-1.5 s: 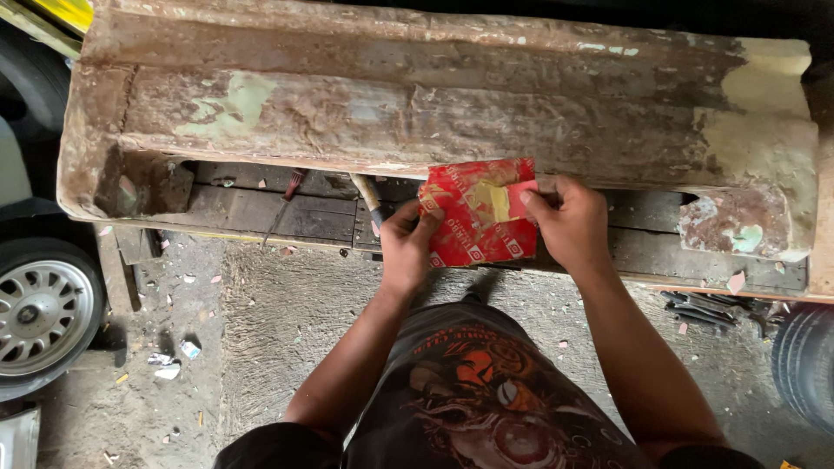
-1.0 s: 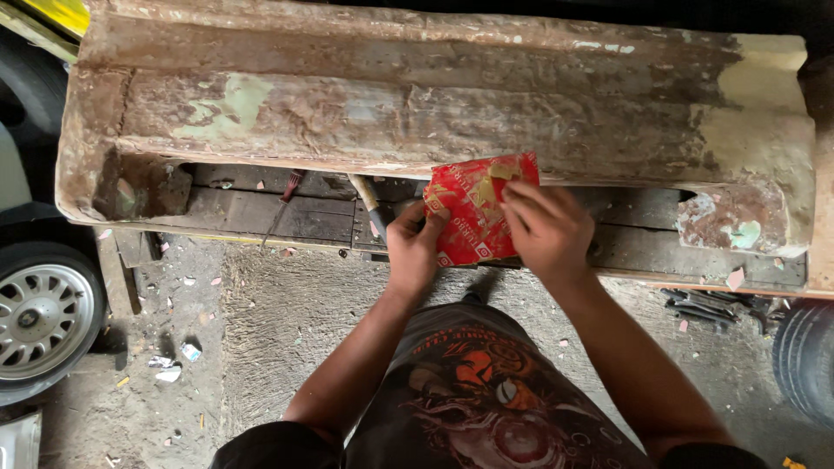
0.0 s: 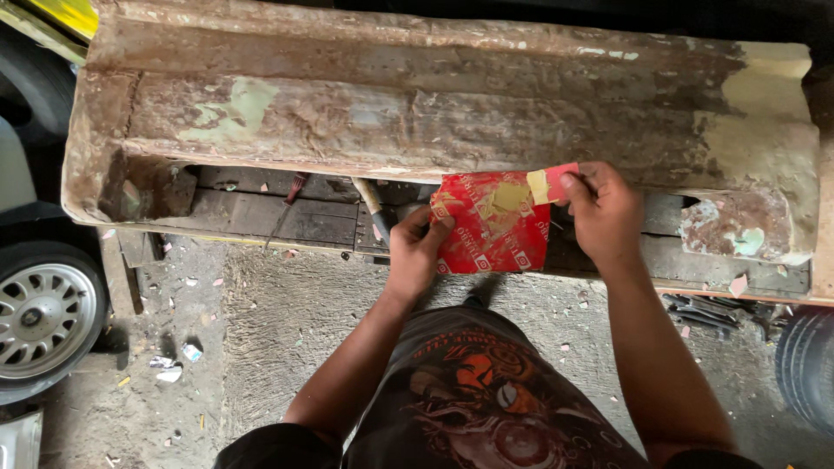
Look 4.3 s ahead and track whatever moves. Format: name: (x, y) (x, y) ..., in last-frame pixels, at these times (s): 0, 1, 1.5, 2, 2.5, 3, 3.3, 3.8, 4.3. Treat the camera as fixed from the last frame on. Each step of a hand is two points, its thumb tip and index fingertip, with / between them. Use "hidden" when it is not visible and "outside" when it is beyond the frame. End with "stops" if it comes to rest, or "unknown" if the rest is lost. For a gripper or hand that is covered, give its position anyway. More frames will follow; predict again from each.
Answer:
red printed mixing board with putty: (491, 221) (497, 219) (488, 207) (485, 207) (487, 207) (485, 207) (482, 207) (493, 216) (488, 216)
small red putty spreader: (554, 184) (538, 191) (515, 198) (532, 191) (495, 218) (513, 181) (515, 185) (519, 190) (546, 180)
left hand: (447, 220)/(455, 216) (455, 211)/(464, 209) (448, 201)/(456, 194) (446, 202)/(454, 197) (455, 201)/(463, 193) (451, 201)/(458, 196) (445, 200)/(451, 195) (451, 210)/(458, 203) (446, 209)/(453, 206)
right hand: (567, 178)/(567, 173) (552, 188)/(551, 179) (525, 189)/(531, 181) (545, 188)/(544, 185) (507, 211)/(511, 203) (510, 199)/(512, 187) (497, 223)/(495, 211) (531, 188)/(534, 186) (559, 179)/(561, 170)

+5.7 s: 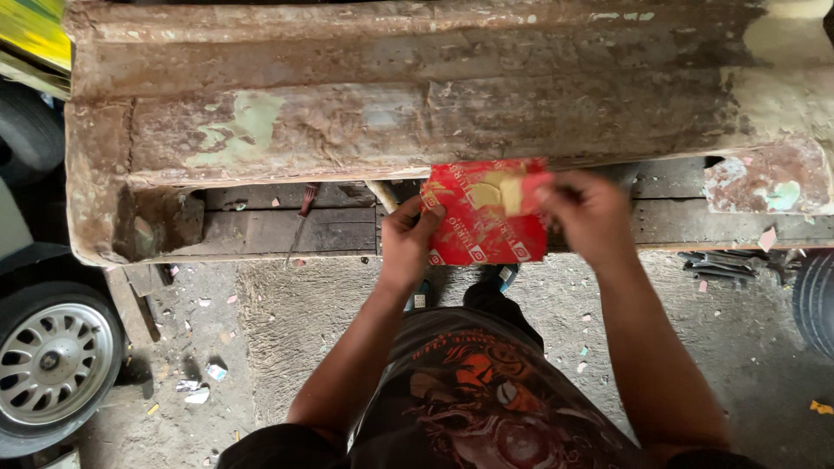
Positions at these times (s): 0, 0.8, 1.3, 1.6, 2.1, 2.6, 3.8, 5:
small red putty spreader: (526, 193) (532, 186) (553, 169) (530, 176) (491, 197) (548, 168) (526, 186) (536, 193)
right hand: (541, 191)/(542, 184) (542, 186)/(541, 179) (565, 162)/(565, 159) (540, 167)/(546, 163) (505, 191)/(507, 182) (558, 158)/(563, 152) (540, 190)/(546, 181) (549, 195)/(545, 192)

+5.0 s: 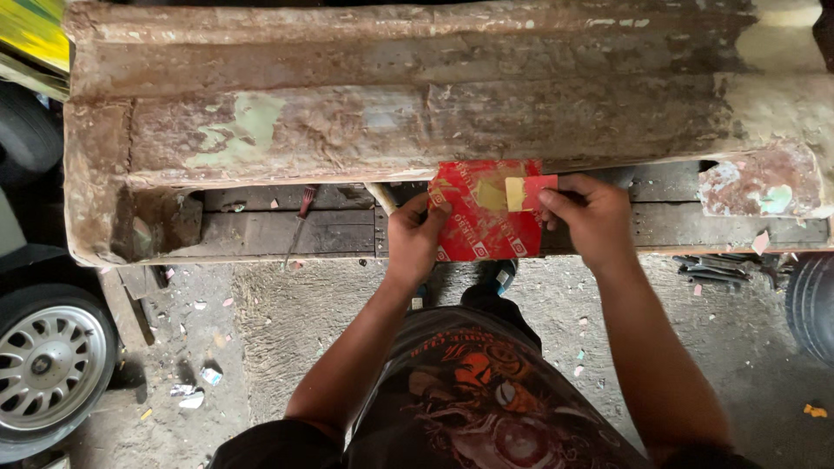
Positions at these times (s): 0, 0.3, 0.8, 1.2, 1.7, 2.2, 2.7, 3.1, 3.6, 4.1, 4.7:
small red putty spreader: (532, 193) (524, 184) (548, 178) (529, 182) (519, 192) (528, 187) (519, 213) (507, 196) (538, 181) (523, 182) (528, 182)
right hand: (544, 194)/(541, 191) (539, 184)/(536, 178) (560, 178)/(562, 177) (540, 184)/(543, 173) (529, 186)/(531, 176) (540, 195)/(541, 187) (525, 214)/(523, 207) (519, 193)/(523, 194) (550, 184)/(557, 181) (532, 176)/(538, 166) (540, 180)/(537, 172)

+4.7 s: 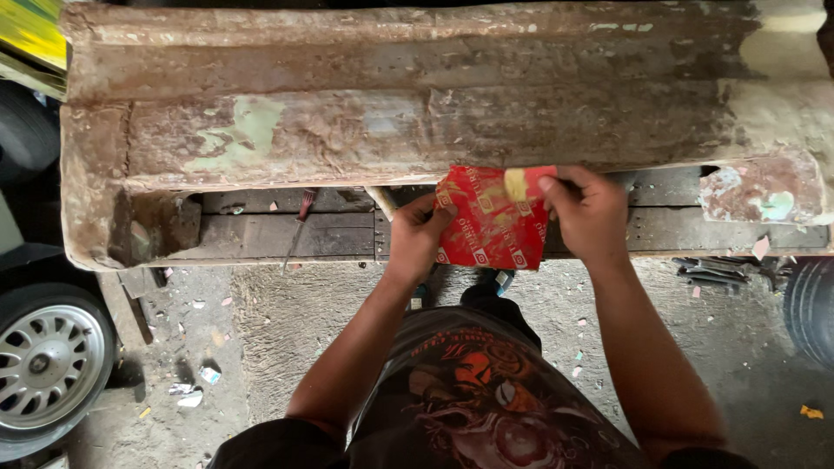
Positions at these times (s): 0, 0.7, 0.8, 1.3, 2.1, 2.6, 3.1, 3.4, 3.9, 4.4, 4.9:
red printed mixing board with putty: (491, 218) (493, 224) (495, 224) (491, 218) (486, 211) (490, 214) (497, 204) (503, 220) (507, 203) (523, 219) (571, 206)
small red putty spreader: (530, 184) (542, 180) (538, 181) (527, 185) (522, 200) (565, 181) (577, 188) (587, 195) (580, 195) (613, 204) (645, 200)
left hand: (451, 209)/(461, 204) (447, 200)/(455, 203) (448, 200)/(455, 201) (447, 200)/(457, 198) (445, 204)/(453, 200) (439, 203)/(446, 198) (449, 219)/(457, 197) (458, 220)/(462, 199) (464, 207)/(468, 187) (485, 193)/(494, 192) (523, 185)/(533, 174)
right hand: (542, 182)/(539, 174) (556, 191)/(563, 175) (551, 191)/(557, 177) (530, 198)/(533, 189) (530, 207)/(531, 198) (579, 181)/(578, 175) (581, 195)/(589, 187) (593, 202)/(600, 182) (586, 208)/(591, 202) (613, 213)/(635, 203) (632, 208)/(651, 189)

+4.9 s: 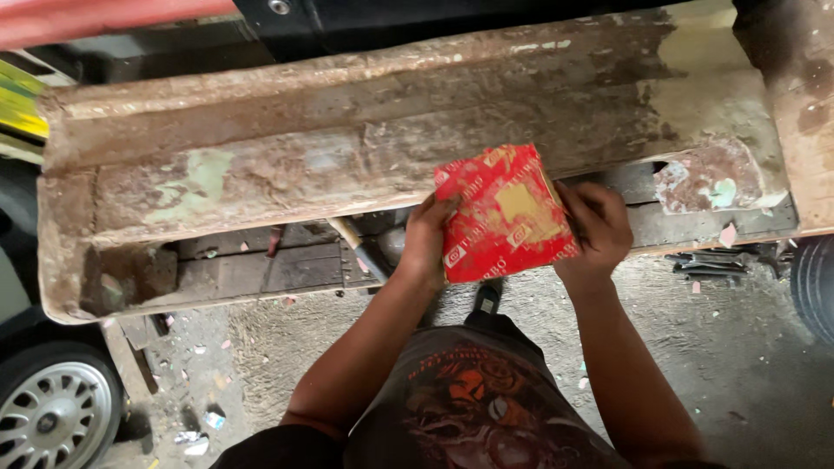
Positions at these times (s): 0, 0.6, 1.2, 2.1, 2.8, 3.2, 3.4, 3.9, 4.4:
red printed mixing board with putty: (503, 212) (533, 190) (527, 178) (495, 167) (472, 189) (485, 205) (499, 204) (504, 205) (493, 208)
small red putty spreader: (562, 198) (590, 154) (593, 148) (616, 143) (572, 163) (572, 173) (574, 173) (592, 161) (611, 148)
left hand: (453, 199)/(465, 188) (480, 186)/(493, 175) (471, 169)/(488, 156) (439, 157)/(453, 151) (422, 170)/(432, 161) (442, 177)/(452, 169) (454, 177)/(465, 168) (462, 177)/(476, 165) (460, 173)/(472, 165)
right hand: (553, 207)/(564, 187) (587, 165)/(599, 148) (594, 165)/(602, 152) (613, 158)/(615, 148) (589, 178)/(577, 170) (591, 187)/(560, 166) (584, 186)/(554, 158) (566, 197)/(546, 162) (637, 153)/(642, 117)

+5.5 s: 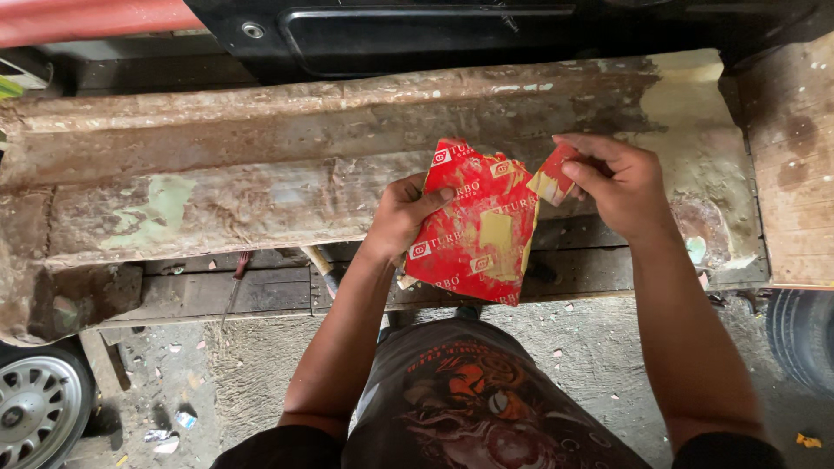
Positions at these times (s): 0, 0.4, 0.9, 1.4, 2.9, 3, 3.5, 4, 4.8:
red printed mixing board with putty: (474, 224) (473, 220) (469, 209) (458, 202) (470, 221) (471, 220) (474, 226) (473, 223) (454, 217)
small red putty spreader: (555, 175) (543, 192) (529, 207) (545, 198) (513, 185) (502, 184) (521, 177) (505, 197) (481, 212)
left hand: (449, 192)/(455, 193) (445, 189)/(450, 189) (435, 182)/(443, 178) (423, 182)/(429, 179) (442, 209)/(445, 206) (441, 208)/(444, 205) (446, 214)/(448, 209) (442, 208)/(446, 206) (429, 204)/(433, 202)
right hand: (565, 168)/(559, 140) (550, 185)/(540, 157) (538, 201)/(530, 176) (556, 191)/(543, 174) (520, 189)/(524, 183) (513, 199)/(514, 189) (534, 173)/(540, 155) (516, 193)/(517, 178) (494, 230)/(483, 217)

